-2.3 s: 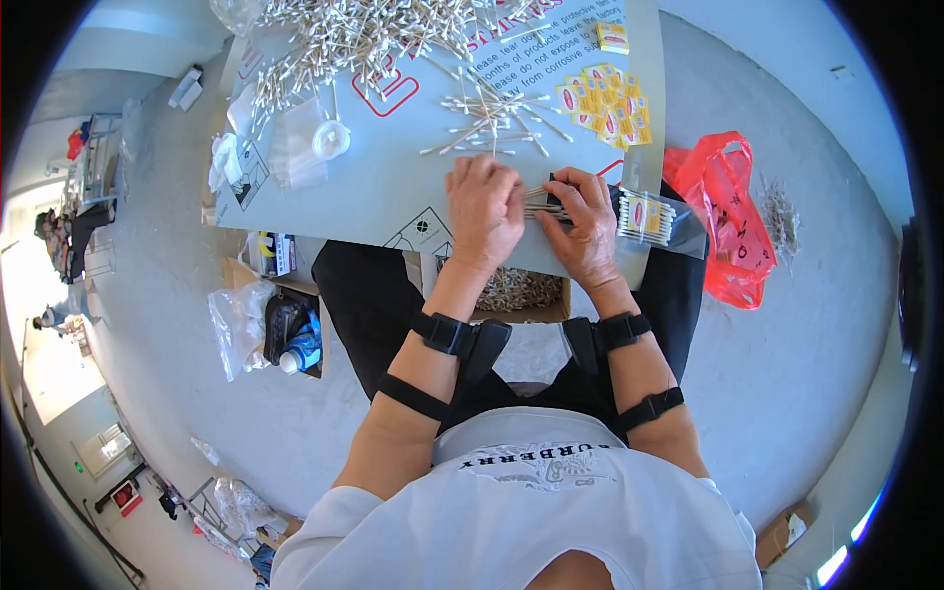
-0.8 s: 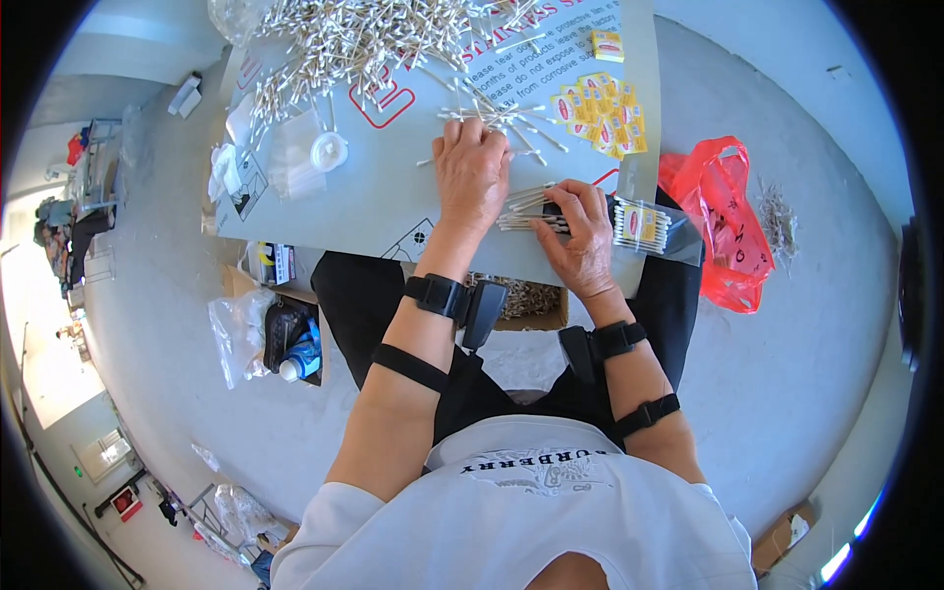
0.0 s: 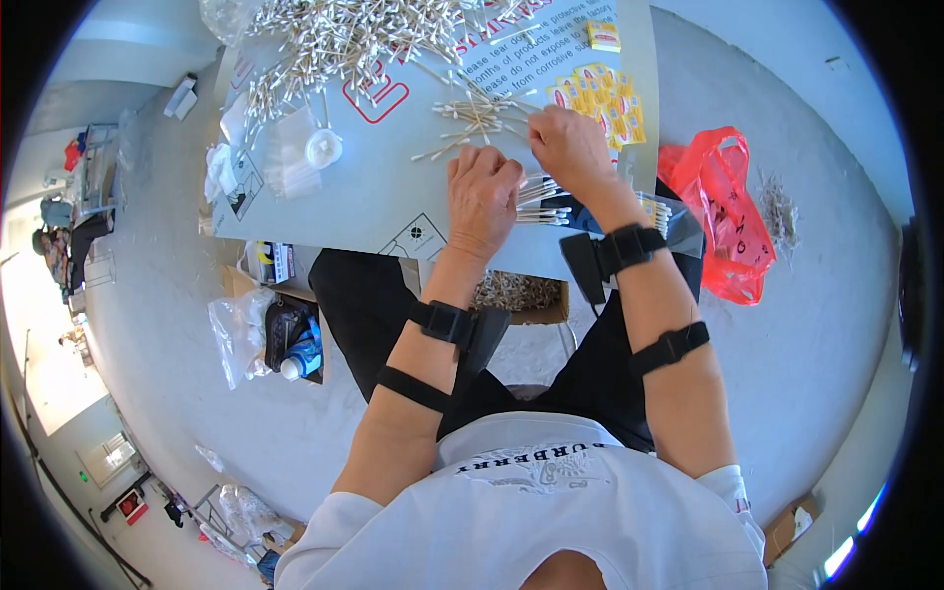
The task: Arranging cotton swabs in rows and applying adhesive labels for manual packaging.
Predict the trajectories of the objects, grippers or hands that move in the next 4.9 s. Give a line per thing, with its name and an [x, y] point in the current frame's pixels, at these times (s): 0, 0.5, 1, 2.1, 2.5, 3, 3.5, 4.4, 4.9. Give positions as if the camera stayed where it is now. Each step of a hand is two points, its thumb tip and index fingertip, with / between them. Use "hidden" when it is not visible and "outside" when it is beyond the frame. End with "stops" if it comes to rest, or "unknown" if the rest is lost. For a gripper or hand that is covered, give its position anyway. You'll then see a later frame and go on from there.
bunch of cotton swabs: [540, 202] [540, 198] [545, 199] [547, 195] [552, 195] [580, 204] hidden hidden hidden
clear swab packet with yellow label: [664, 218] [664, 218] [664, 218] [664, 218] [664, 218] [664, 218] [664, 218] [664, 218] [616, 202]
left hand: [516, 182]/[518, 178] [561, 226]/[536, 160] [534, 189]/[501, 136] [549, 210]/[517, 151] [495, 151]/[497, 121] [591, 228]/[571, 167] [597, 222]/[573, 155] [597, 213]/[574, 152] [555, 212]/[543, 156]
right hand: [538, 135]/[542, 137] [595, 176]/[581, 159] [608, 191]/[596, 161] [615, 190]/[602, 162] [608, 173]/[597, 147] [597, 210]/[587, 167] [600, 197]/[590, 160] [574, 239]/[584, 176] [605, 229]/[630, 173]

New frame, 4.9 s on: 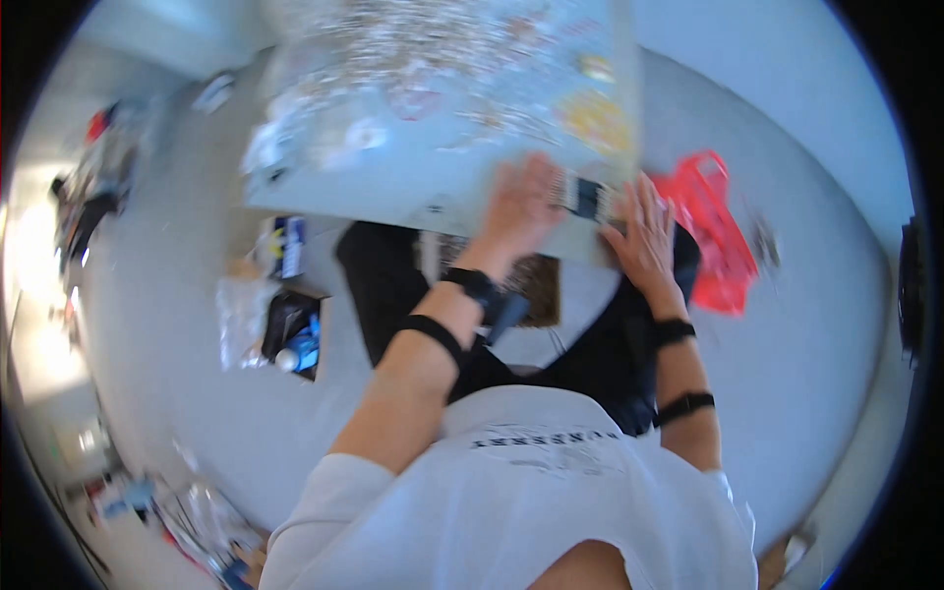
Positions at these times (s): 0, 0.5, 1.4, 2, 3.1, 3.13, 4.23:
bunch of cotton swabs: hidden [586, 201] [608, 210] stops
clear swab packet with yellow label: [612, 204] [623, 213] stops
left hand: [561, 214]/[554, 167] [599, 229]/[585, 175] [601, 231]/[599, 183] [599, 194]/[594, 161] [610, 203]/[602, 167] [609, 197]/[601, 163] [600, 179]/[601, 165]
right hand: [602, 232]/[625, 183] [607, 247]/[641, 202] [621, 234]/[648, 200] [651, 208]/[655, 200] [643, 203]/[636, 216] [643, 203]/[637, 216] [650, 206]/[639, 212]

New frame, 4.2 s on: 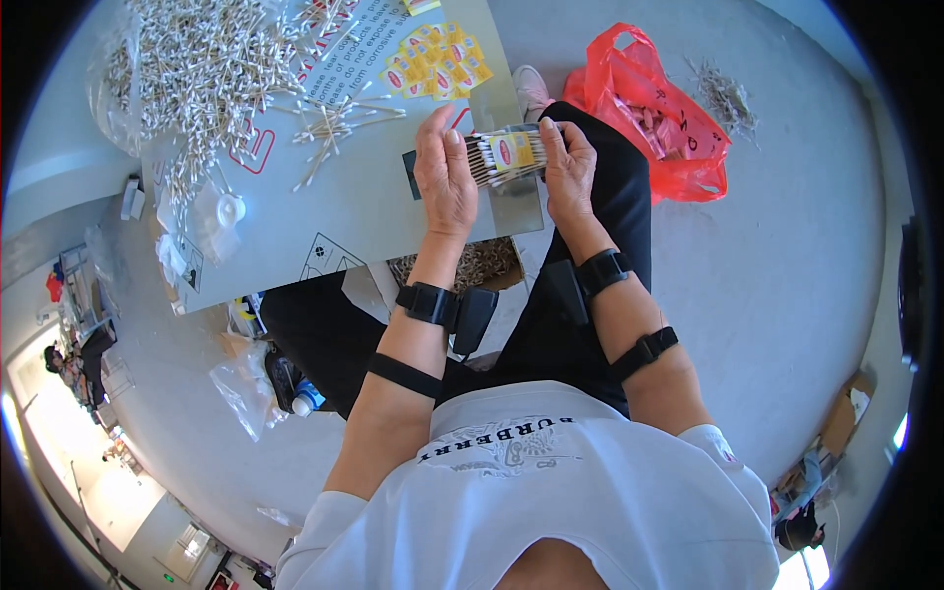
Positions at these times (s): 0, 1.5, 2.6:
bunch of cotton swabs: [487, 156] [509, 155] [533, 149]
clear swab packet with yellow label: [518, 150] [526, 149] [545, 147]
left hand: [454, 130]/[453, 109] [510, 153]/[487, 105] [437, 137]/[413, 114]
right hand: [544, 120]/[536, 132] [551, 121]/[549, 149] [570, 118]/[577, 113]

